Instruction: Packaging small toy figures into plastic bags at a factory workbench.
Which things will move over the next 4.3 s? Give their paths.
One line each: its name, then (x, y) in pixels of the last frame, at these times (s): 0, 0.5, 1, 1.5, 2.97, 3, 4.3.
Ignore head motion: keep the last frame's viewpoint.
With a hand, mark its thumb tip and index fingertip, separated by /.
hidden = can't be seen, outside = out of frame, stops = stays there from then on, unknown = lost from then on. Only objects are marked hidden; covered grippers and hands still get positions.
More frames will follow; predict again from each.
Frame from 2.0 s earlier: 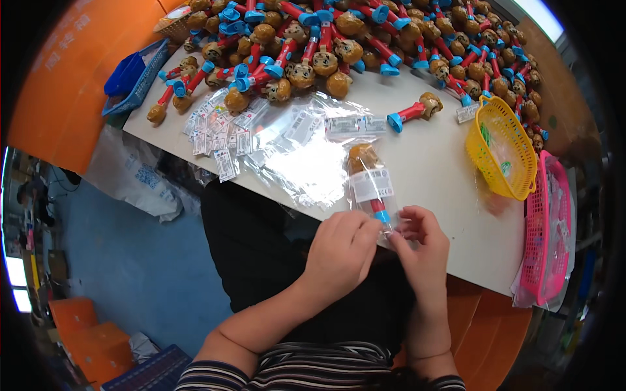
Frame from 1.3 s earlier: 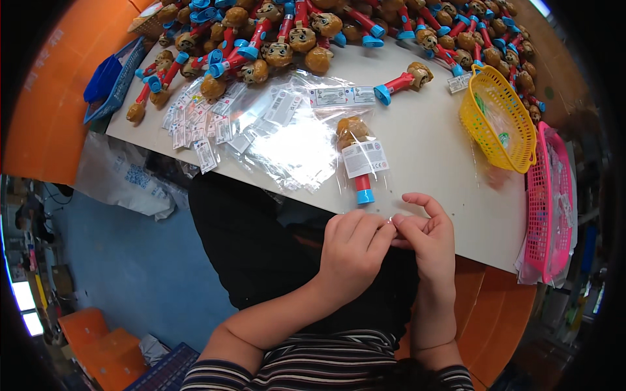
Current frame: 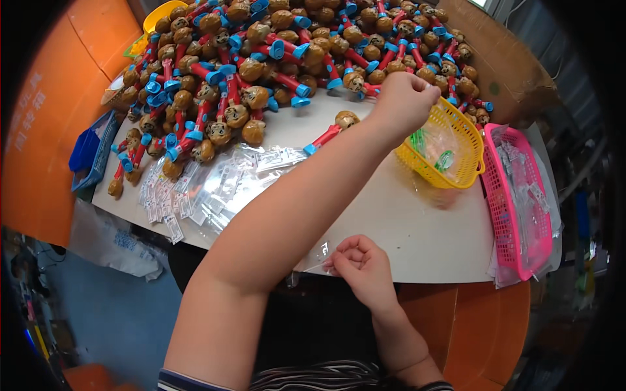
toy figure in clear plastic bag: (315, 252) (299, 226) (302, 211) (306, 214) (299, 227) (299, 227) (142, 241)
left hand: (436, 99)/(430, 106) (376, 147)/(378, 119) (299, 280)/(307, 263) (300, 282)/(298, 273) (302, 278)/(300, 272) (302, 278)/(300, 271) (146, 255)/(145, 252)
right hand: (337, 254)/(340, 248) (343, 260)/(345, 250) (354, 270)/(347, 251) (354, 269)/(353, 261) (346, 256)/(352, 257) (346, 256)/(352, 257) (321, 256)/(319, 250)

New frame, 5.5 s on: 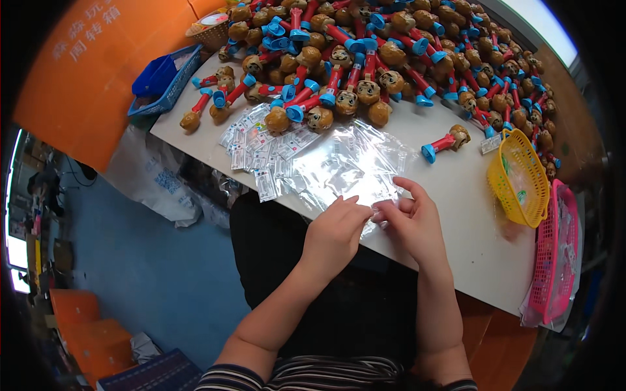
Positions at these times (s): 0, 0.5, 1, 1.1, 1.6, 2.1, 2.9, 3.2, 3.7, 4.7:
red and blue toy figure with brown head: (445, 143) (445, 143) (445, 143) (445, 143) (445, 143) (466, 179) (439, 241) (421, 246) (431, 246) (419, 228)
clear plastic bag with white label: (354, 191) (361, 204) (380, 191) (380, 193) (376, 184) (377, 185) (389, 180) (386, 184) (404, 186) (404, 196)
left hand: (365, 218)/(366, 210) (388, 257)/(381, 225) (407, 256)/(403, 222) (402, 249)/(399, 221) (387, 231)/(393, 220) (396, 226)/(393, 224) (412, 217)/(413, 210) (411, 217)/(411, 212) (427, 229)/(431, 224) (419, 247)/(422, 239)
right hand: (387, 203)/(394, 182) (401, 235)/(399, 204) (410, 230)/(422, 223) (406, 226)/(421, 223) (457, 155)/(466, 150) (484, 191)/(471, 207) (457, 265)/(448, 262) (441, 266)/(438, 262) (450, 257)/(433, 259) (426, 262)/(437, 252)

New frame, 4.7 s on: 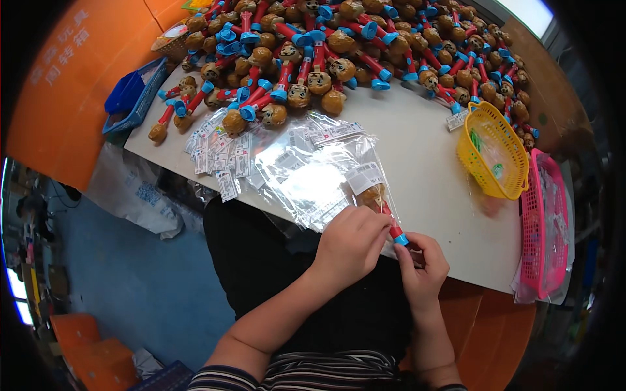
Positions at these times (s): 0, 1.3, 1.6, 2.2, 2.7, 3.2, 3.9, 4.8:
red and blue toy figure with brown head: (384, 212) (354, 198) stops
clear plastic bag with white label: (364, 181) (351, 197) (353, 197) (353, 196) stops
left hand: (386, 231)/(388, 223) (352, 278)/(367, 263) (345, 280)/(342, 250) (345, 267)/(339, 253) (342, 268)/(336, 252) (341, 263)/(334, 251) stops
right hand: (398, 247)/(408, 236) (395, 266)/(391, 239) (399, 275)/(397, 259) (362, 274)/(363, 268) (358, 273)/(359, 266) (363, 277)/(366, 276) (358, 274)/(359, 268) (354, 272)/(357, 269)

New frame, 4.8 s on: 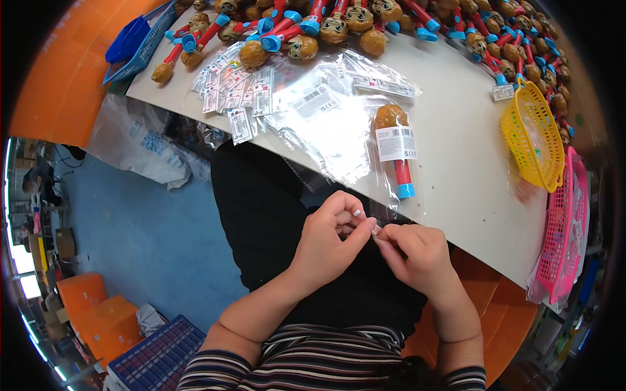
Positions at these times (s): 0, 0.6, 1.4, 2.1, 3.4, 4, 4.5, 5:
red and blue toy figure with brown head: (396, 150) (395, 149) (391, 156) (391, 156) (396, 164) (401, 168) (402, 183) (404, 217)
clear plastic bag with white label: (395, 147) (389, 147) (384, 152) (391, 154) (398, 158) (400, 162) (396, 175) (397, 209)
left hand: (370, 224)/(362, 217) (362, 224)/(350, 222) (360, 242)/(353, 221) (373, 233)/(385, 223) (372, 220)/(373, 221) (379, 222)/(370, 199) (382, 234)/(375, 213) (385, 203)/(391, 188)
right hand: (382, 239)/(387, 236) (531, 215)/(530, 217) (574, 183)/(576, 171) (426, 229)/(422, 222) (429, 219)/(429, 225) (434, 226)/(438, 219) (435, 231)/(439, 214) (413, 272)/(425, 235)

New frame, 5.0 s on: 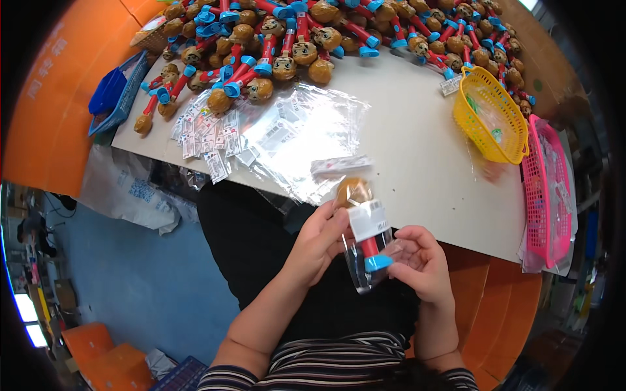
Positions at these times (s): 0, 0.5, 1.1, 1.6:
red and blue toy figure with brown head: (364, 221) (356, 218) (360, 228) (328, 236)
clear plastic bag with white label: (362, 217) (352, 215) (352, 221) (328, 229)
left hand: (348, 213)/(355, 200) (336, 193)/(349, 182) (306, 202)/(351, 180) (315, 218)/(322, 184)
right hand: (390, 270)/(395, 235) (384, 264)/(399, 238) (382, 270)/(390, 248) (367, 267)/(384, 214)

